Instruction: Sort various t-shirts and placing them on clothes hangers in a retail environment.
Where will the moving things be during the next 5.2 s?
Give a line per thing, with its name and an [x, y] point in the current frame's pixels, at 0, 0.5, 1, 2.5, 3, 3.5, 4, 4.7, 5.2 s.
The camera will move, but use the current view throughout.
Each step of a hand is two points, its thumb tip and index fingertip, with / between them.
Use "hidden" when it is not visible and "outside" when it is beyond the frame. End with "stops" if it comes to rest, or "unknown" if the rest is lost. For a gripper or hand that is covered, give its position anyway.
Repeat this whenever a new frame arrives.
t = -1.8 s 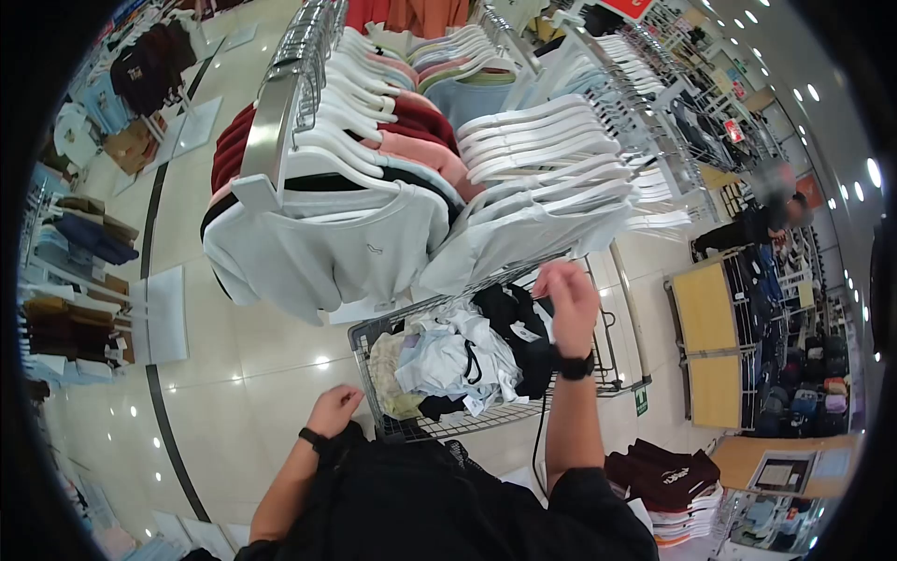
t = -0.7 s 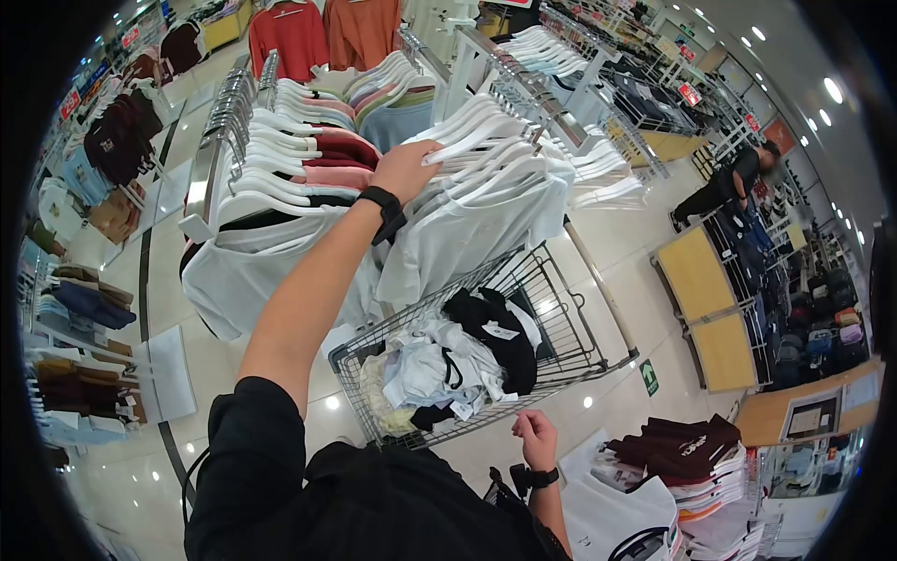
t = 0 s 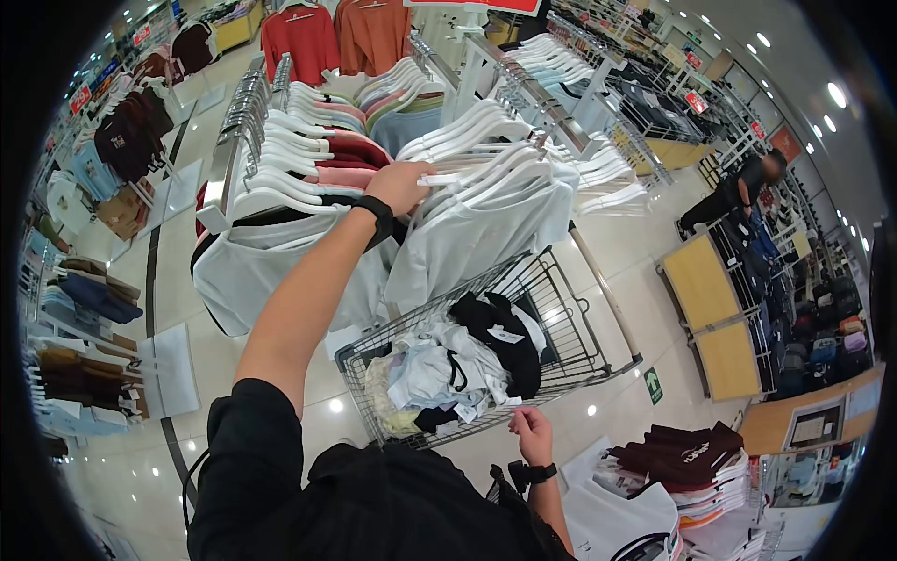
bunch of white hangers: [469, 135] [478, 130] [475, 132] [497, 133] [495, 131] [507, 125] [494, 139] [447, 149] [435, 140]
left hand: [426, 187]/[430, 176] [447, 159]/[447, 147] [450, 160]/[446, 147] [479, 166]/[469, 123] [473, 163]/[461, 124] [487, 154]/[474, 119] [478, 162]/[464, 127] [441, 181]/[404, 159] [430, 172]/[400, 159]
right hand: [517, 411]/[513, 409] [514, 411]/[509, 409] [513, 406]/[508, 405] [499, 408]/[494, 406] [502, 408]/[496, 408] [506, 415]/[500, 414] [507, 417]/[501, 417] [501, 400]/[496, 400] [505, 404]/[499, 404]

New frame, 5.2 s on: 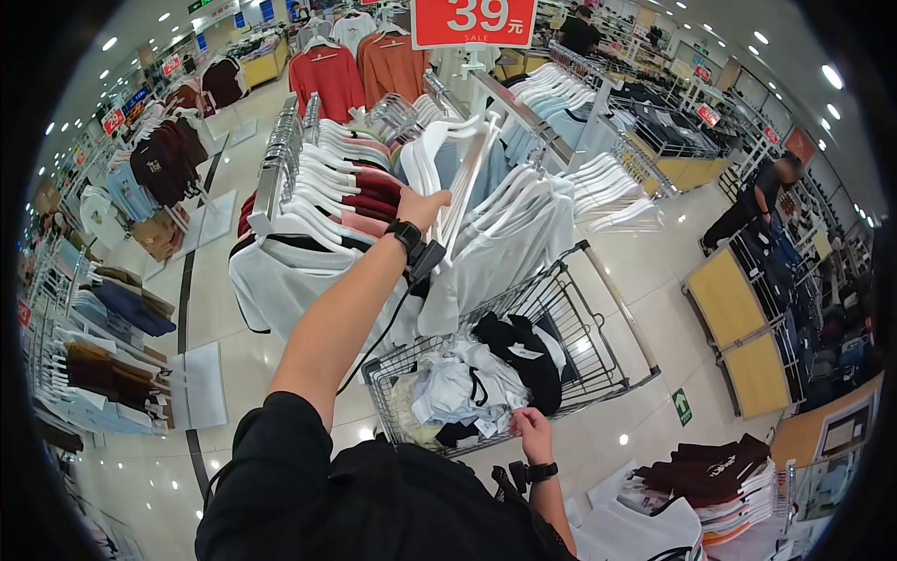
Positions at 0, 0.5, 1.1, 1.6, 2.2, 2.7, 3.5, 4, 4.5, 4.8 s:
bunch of white hangers: [446, 168] [415, 203] [483, 379] [493, 383] [490, 378] [488, 379] [486, 390] [430, 401] [386, 400] [370, 405]
single white hanger: hidden hidden hidden hidden [432, 384] [385, 407] [335, 423] [320, 414] [313, 420] [316, 423]
left hand: [442, 196]/[417, 186] [416, 254]/[407, 228] [445, 415]/[443, 378] [458, 406]/[458, 400] [389, 416]/[393, 413] [356, 448]/[359, 443] [315, 466]/[319, 462] [296, 456]/[300, 453] [294, 464]/[296, 460] [301, 471]/[305, 467]
right hand: [518, 410]/[513, 410] [507, 409]/[502, 411] [534, 399]/[511, 396] [518, 436]/[511, 436] [519, 397]/[514, 398] [482, 377]/[488, 376] [447, 403]/[446, 405] [437, 427]/[431, 422] [405, 420]/[390, 420] [387, 424]/[374, 428]

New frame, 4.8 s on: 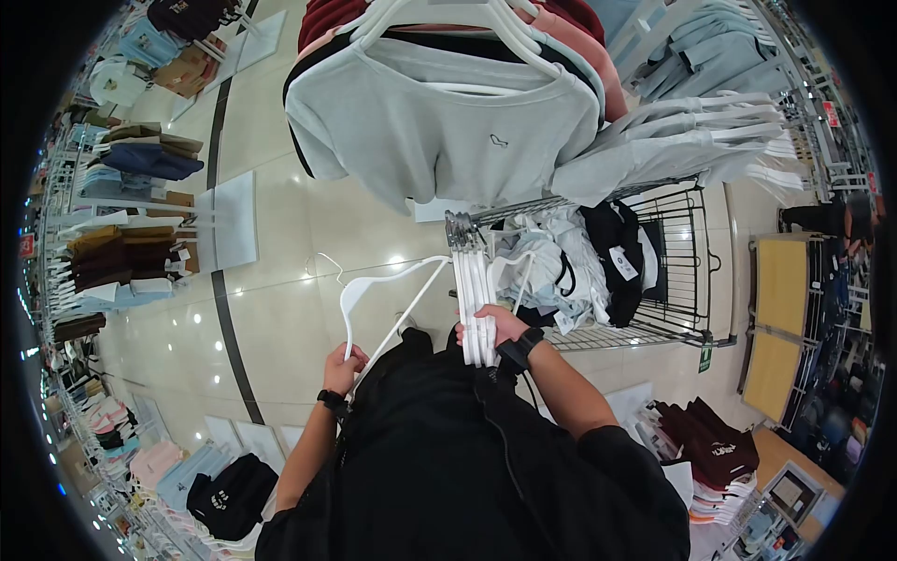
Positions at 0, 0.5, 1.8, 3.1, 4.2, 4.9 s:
bunch of white hangers: [476, 299] [482, 295] [481, 299] [494, 322] stops
single white hanger: [381, 295] [366, 305] [370, 325] [450, 306] [336, 437] [341, 402]
white t-shirt with black collar: [561, 273] [561, 273] [561, 273] [620, 305] [358, 444] [366, 432]
left hand: [355, 356]/[360, 351] [349, 360]/[351, 355] [348, 368]/[352, 365] [373, 349]/[381, 351] [289, 427]/[298, 424] [322, 400]/[315, 389]
right hand: [478, 312]/[456, 310] [484, 302]/[463, 303] [495, 288]/[500, 278] [676, 290]/[666, 296] [379, 482]/[406, 497] [388, 493]/[386, 483]

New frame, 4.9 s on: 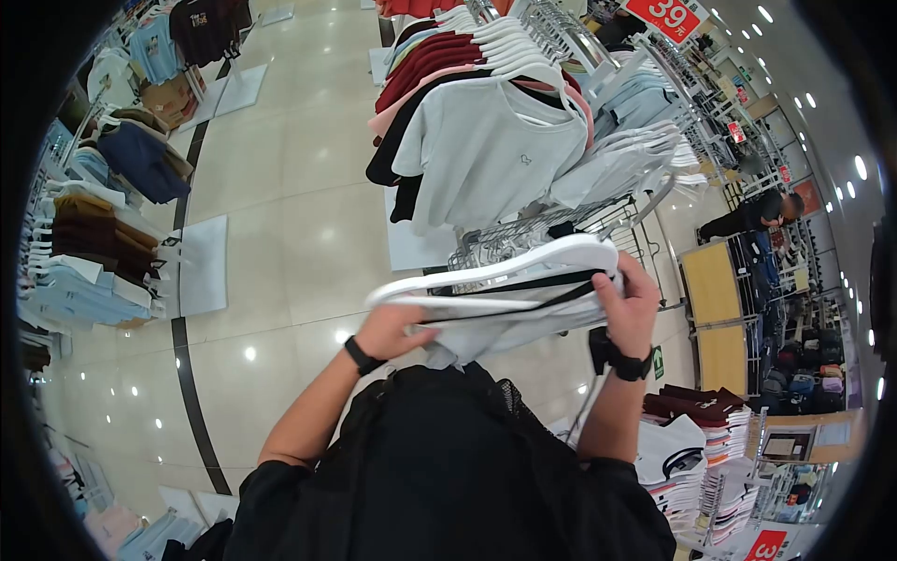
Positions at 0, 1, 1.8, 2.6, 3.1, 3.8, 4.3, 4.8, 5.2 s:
single white hanger: [512, 266] [461, 278] [445, 281] [450, 295] [467, 295] [497, 269] [655, 212] [657, 160] [646, 154]
white t-shirt with black collar: [505, 323] [435, 317] [490, 324] [428, 311] [451, 315] [491, 295] [603, 248] [627, 195] [615, 189]
left hand: [432, 331]/[421, 325] [375, 292]/[387, 247] [462, 312]/[458, 309] [353, 275]/[355, 258] [374, 299]/[377, 273] [451, 266]/[441, 267] [474, 236]/[468, 224] [518, 256]/[508, 251] [518, 263]/[508, 257]
right hand: [593, 276]/[599, 250] [528, 293]/[533, 280] [536, 294]/[533, 270] [521, 305]/[524, 299] [525, 297]/[522, 288] [568, 279]/[577, 265] [702, 231]/[703, 232] [701, 173]/[699, 174] [671, 162]/[687, 162]

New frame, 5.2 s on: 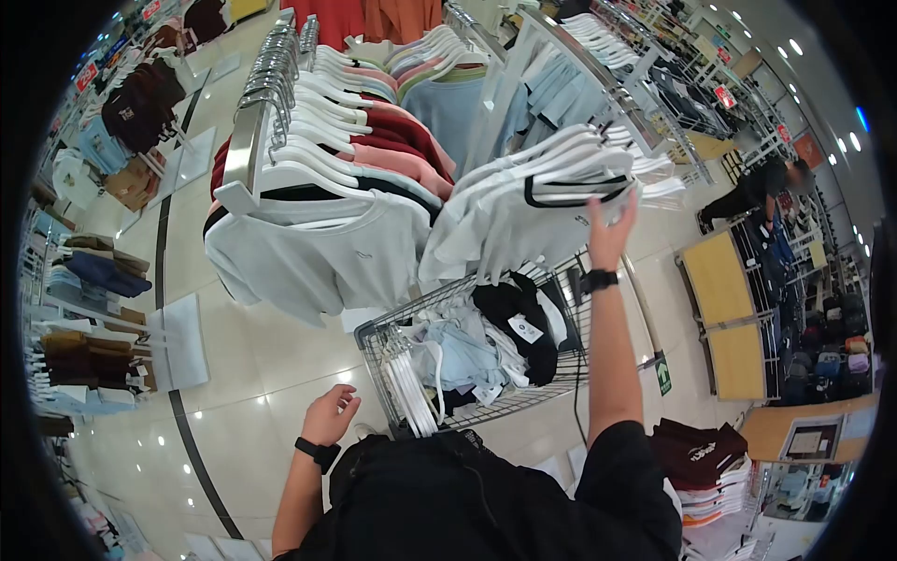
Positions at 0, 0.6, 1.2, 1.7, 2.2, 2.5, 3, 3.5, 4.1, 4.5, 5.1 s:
single white hanger: [591, 165] [538, 161] [593, 184] [581, 180] [545, 133] [522, 108] [516, 96] [523, 107] stops
white t-shirt with black collar: [544, 230] [503, 232] [516, 255] [520, 243] [514, 214] [511, 199] [510, 183] [517, 177] stops
plain light gray t-shirt: hidden hidden hidden hidden hidden hidden [496, 338] [488, 336] [485, 336] [500, 342] [415, 465]
bunch of white t-shirts on hangers: [488, 196] [485, 197] [507, 208] [506, 200] [466, 171] [459, 149] [459, 129] [437, 121] stops
right hand: [599, 193]/[632, 185] [543, 109]/[545, 116] [574, 139]/[608, 134] [593, 171]/[610, 157] [544, 102]/[594, 98] [525, 72]/[571, 73] [513, 78]/[568, 70] [463, 351]/[472, 343] [468, 333]/[474, 339] [528, 360]/[524, 369] outside

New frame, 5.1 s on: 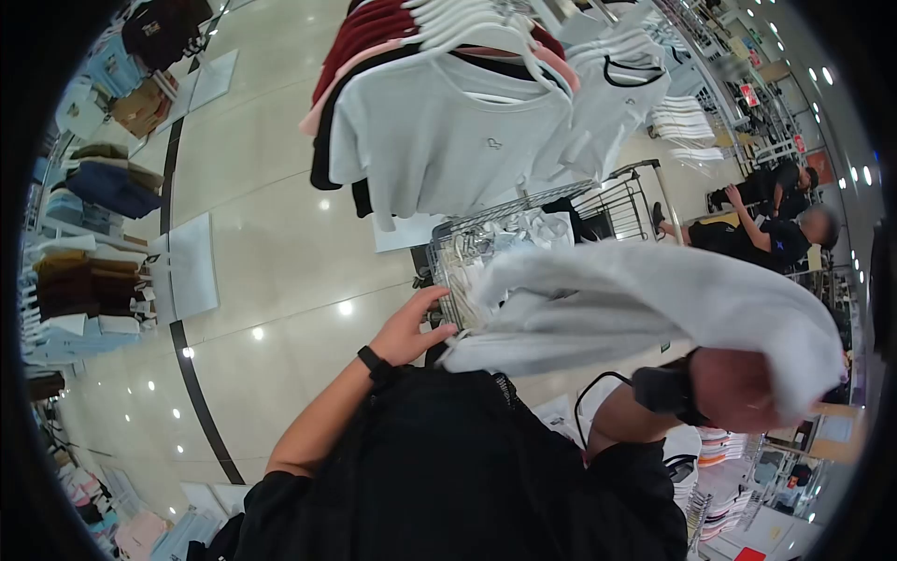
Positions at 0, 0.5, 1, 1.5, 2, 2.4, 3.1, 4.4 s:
plain light gray t-shirt: [631, 302] [488, 347] [451, 387] [256, 413] [314, 414] [390, 370] [482, 287] [452, 295]
left hand: [442, 325]/[440, 295] [389, 400]/[390, 385] [377, 314]/[380, 305] [340, 381]/[349, 389] [317, 381]/[326, 389] [394, 375]/[395, 364] [472, 331]/[474, 327] [456, 327]/[452, 322]
right hand: [776, 382]/[792, 324] [788, 427]/[802, 391] [750, 460]/[752, 388] [352, 376]/[351, 356] [333, 394]/[326, 377] [392, 352]/[387, 344] [498, 277]/[493, 281] [494, 283]/[504, 273]

